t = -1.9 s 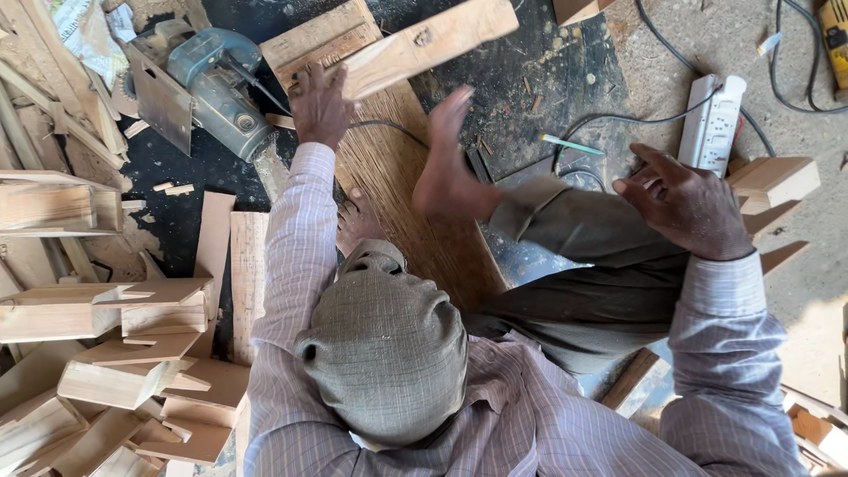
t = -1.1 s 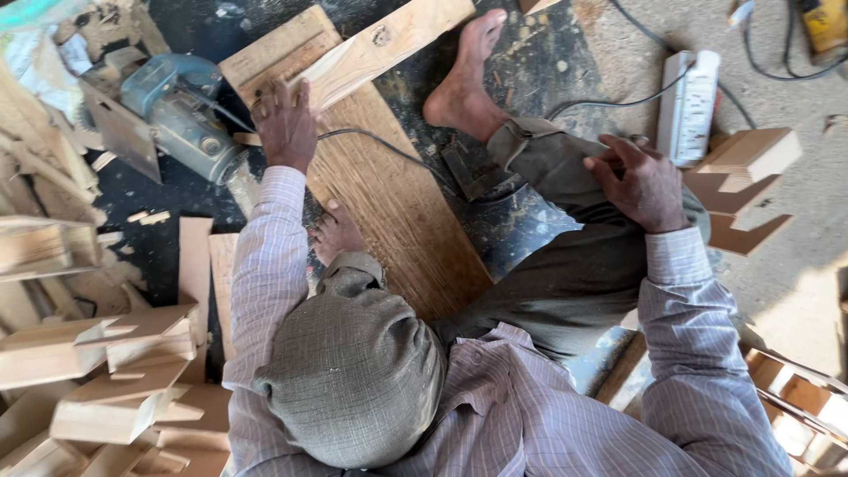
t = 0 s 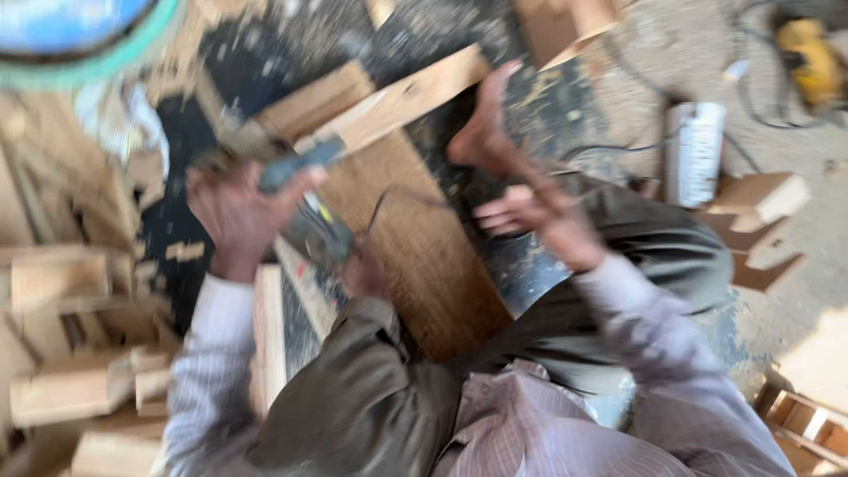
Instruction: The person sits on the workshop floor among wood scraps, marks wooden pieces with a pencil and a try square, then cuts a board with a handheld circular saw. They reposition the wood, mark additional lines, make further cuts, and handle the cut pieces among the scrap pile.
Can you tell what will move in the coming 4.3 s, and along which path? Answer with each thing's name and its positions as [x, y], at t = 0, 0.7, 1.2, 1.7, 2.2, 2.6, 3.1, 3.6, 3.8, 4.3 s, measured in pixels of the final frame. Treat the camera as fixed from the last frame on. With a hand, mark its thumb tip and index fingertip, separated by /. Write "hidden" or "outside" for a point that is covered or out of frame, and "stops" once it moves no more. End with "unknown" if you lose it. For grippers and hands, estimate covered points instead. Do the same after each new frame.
blue-grey handheld circular saw: [285, 192] [477, 226] [495, 227] [502, 228] [496, 139] [480, 111] [552, 84] [652, 83] [610, 83] [507, 102]
black saw power cord: [417, 196] [417, 196] [417, 196] [417, 196] [417, 196] [417, 196] [417, 196] [551, 213] [569, 249] [520, 264]
left hand: [317, 181]/[269, 192] [436, 248]/[424, 228] [376, 169]/[346, 117] [379, 147]/[355, 110] [378, 145]/[347, 113] [377, 149]/[347, 115] [375, 151]/[345, 116] [559, 136]/[552, 105] [565, 311]/[568, 313] [396, 154]/[367, 109]
right hand: [518, 201]/[512, 160] [510, 199]/[511, 188] [525, 219]/[520, 216] [524, 220]/[522, 222] [514, 147]/[515, 140] [493, 122]/[486, 112] [599, 73]/[595, 72] [745, 108]/[736, 129] [686, 105]/[678, 114] [527, 124]/[527, 106]

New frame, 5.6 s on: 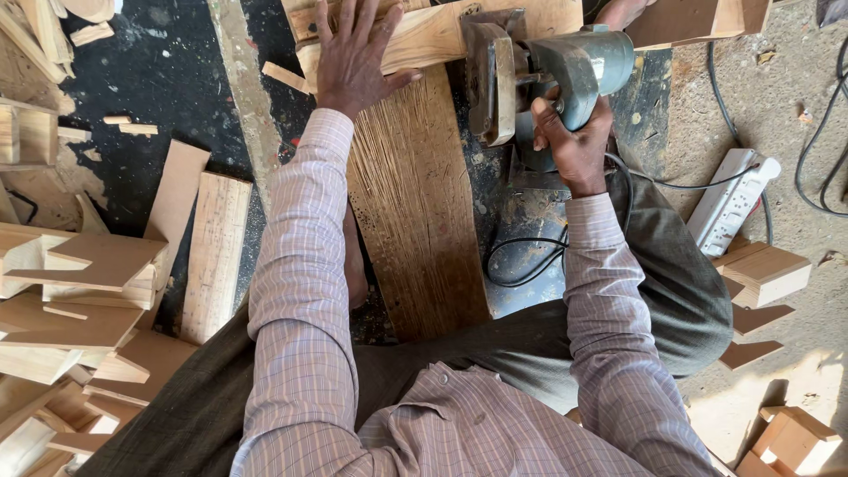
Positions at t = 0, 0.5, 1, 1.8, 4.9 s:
blue-grey handheld circular saw: [543, 80] [542, 80] [540, 79] [539, 78] [539, 45]
pale wooden board: [417, 37] [413, 39] [412, 41] [412, 42] [397, 45]
right hand: [537, 105]/[553, 97] [541, 116]/[552, 107] [540, 117]/[549, 110] [541, 115]/[547, 109] [546, 84]/[555, 72]

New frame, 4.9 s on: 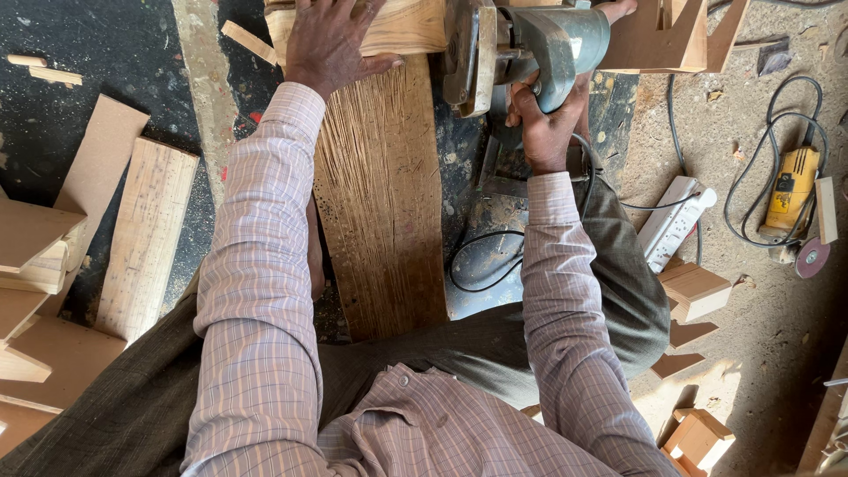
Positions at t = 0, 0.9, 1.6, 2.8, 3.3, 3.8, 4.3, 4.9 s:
blue-grey handheld circular saw: [519, 50] [525, 34] [524, 22] [520, 64] [552, 83] [511, 55] outside outside
pale wooden board: [378, 27] [380, 23] [374, 22] [351, 28] [362, 26] [197, 126] [138, 135] [199, 110]
left hand: [401, 65]/outside [400, 64]/outside [404, 67]/outside [258, 240]/[237, 218] [336, 84]/[311, 8] [145, 170]/[119, 154] [102, 209]/[100, 186] [166, 193]/[153, 123]
right hand: [521, 91]/[532, 80] [523, 71]/[532, 62] [522, 54]/[528, 42] [614, 68]/[588, 78] [649, 104]/[607, 114] [615, 63]/[576, 87] outside outside

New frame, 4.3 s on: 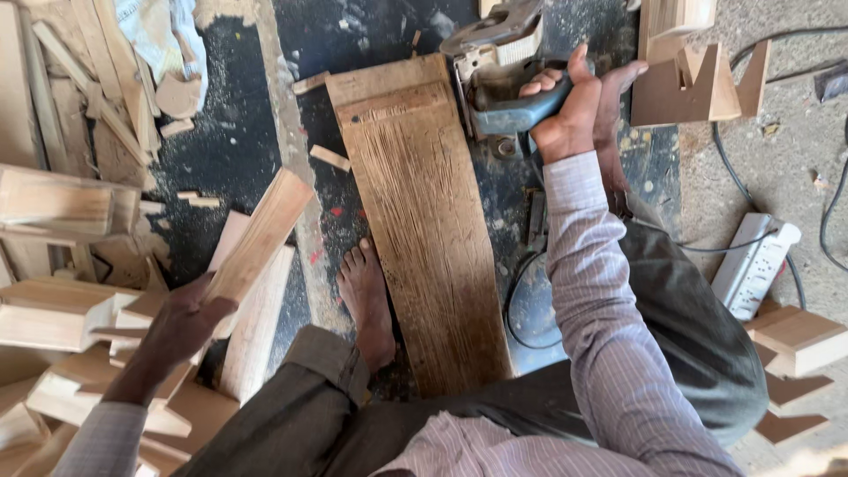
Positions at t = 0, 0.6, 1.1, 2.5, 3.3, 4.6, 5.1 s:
blue-grey handheld circular saw: [504, 77] [530, 49] [527, 137] stops
pale wooden board: [258, 245] [301, 228] [408, 200] [509, 234] [478, 246] [435, 225] [439, 220]
wooden block assembly with notched side panels: [798, 364] [798, 364] [798, 364] [798, 364] hidden [449, 233] [442, 239]
left hand: [230, 300]/[228, 281] [275, 285]/[267, 234] [308, 224]/[308, 163] [396, 258]/[404, 164] [394, 261]/[357, 188] [367, 254]/[380, 181] [376, 247]/[401, 175]
right hand: [606, 47]/[571, 59] [616, 4]/[586, 12] [568, 126]/[525, 110] [762, 418]/[783, 441] unknown

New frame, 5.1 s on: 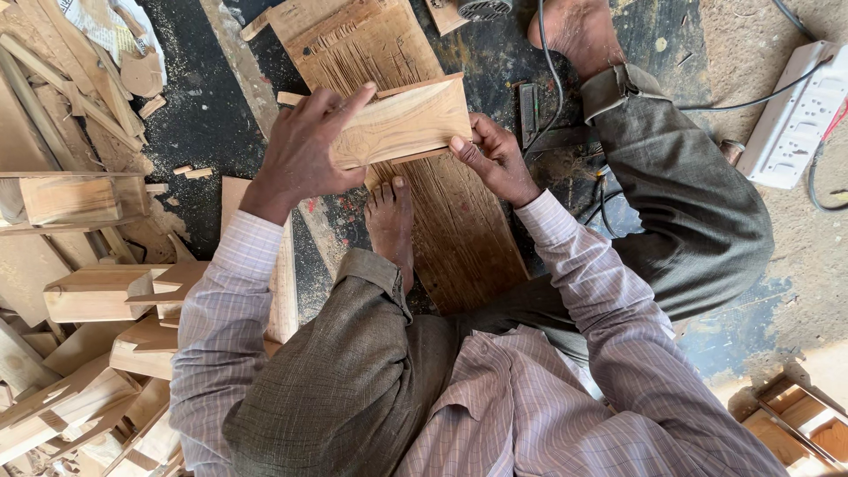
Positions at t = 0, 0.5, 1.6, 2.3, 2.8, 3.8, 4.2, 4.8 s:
pale wooden board: [398, 123] [399, 123] [378, 155] [398, 127] [394, 123] [397, 121] [401, 121] [396, 126]
wooden block assembly with notched side panels: [421, 148] [422, 149] [395, 102] [418, 89] [420, 152] [423, 151] [418, 148] [404, 92]
left hand: [361, 173]/[363, 90] [367, 174]/[367, 90] [350, 174]/[360, 155] [360, 181]/[359, 93] [366, 177]/[365, 93] [364, 176]/[369, 92] [364, 174]/[366, 97] [363, 175]/[360, 102]
right hand: [456, 143]/[450, 128] [455, 144]/[452, 127] [470, 145]/[464, 101] [471, 117]/[465, 132] [461, 126]/[449, 116] [465, 128]/[453, 107] [544, 147]/[554, 137] [578, 191]/[602, 167]

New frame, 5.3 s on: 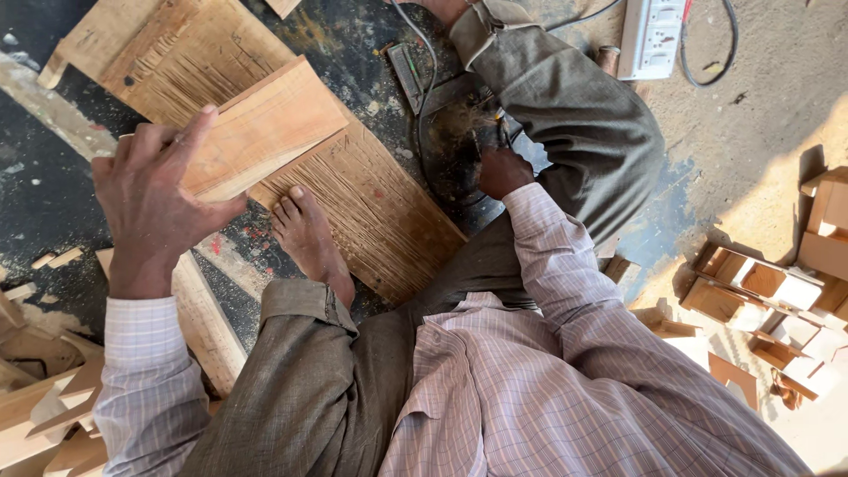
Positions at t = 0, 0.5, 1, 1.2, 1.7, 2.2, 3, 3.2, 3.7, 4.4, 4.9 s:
pale wooden board: [262, 133] [262, 132] [262, 120] [262, 119] [269, 117] [267, 122] [267, 114] [265, 114] [265, 115] [266, 113] [255, 125]
wooden block assembly with notched side panels: [258, 87] [261, 86] [300, 143] [303, 141] [302, 140] [299, 142] [306, 135] [307, 134] [306, 135] [305, 135] [296, 141]
green pencil with yellow end: hidden hidden [471, 122] [456, 82] [276, 45] [289, 73] [333, 0] [327, 13] [330, 12] outside [288, 77]
left hand: [241, 195]/[209, 123] [247, 193]/[211, 116] [250, 189]/[216, 99] [251, 186]/[215, 97] [253, 183]/[204, 88] [261, 185]/[198, 92] [255, 179]/[209, 94] [256, 181]/[208, 95] [254, 186]/[212, 95] stops
right hand: [489, 169]/[493, 154] [493, 131]/[493, 106] [488, 130]/[493, 123] [484, 93]/[492, 98] [295, 35]/[293, 31] [273, 76]/[259, 73] outside [313, 34]/[303, 23] [318, 37]/[313, 24] outside [254, 98]/[242, 82]

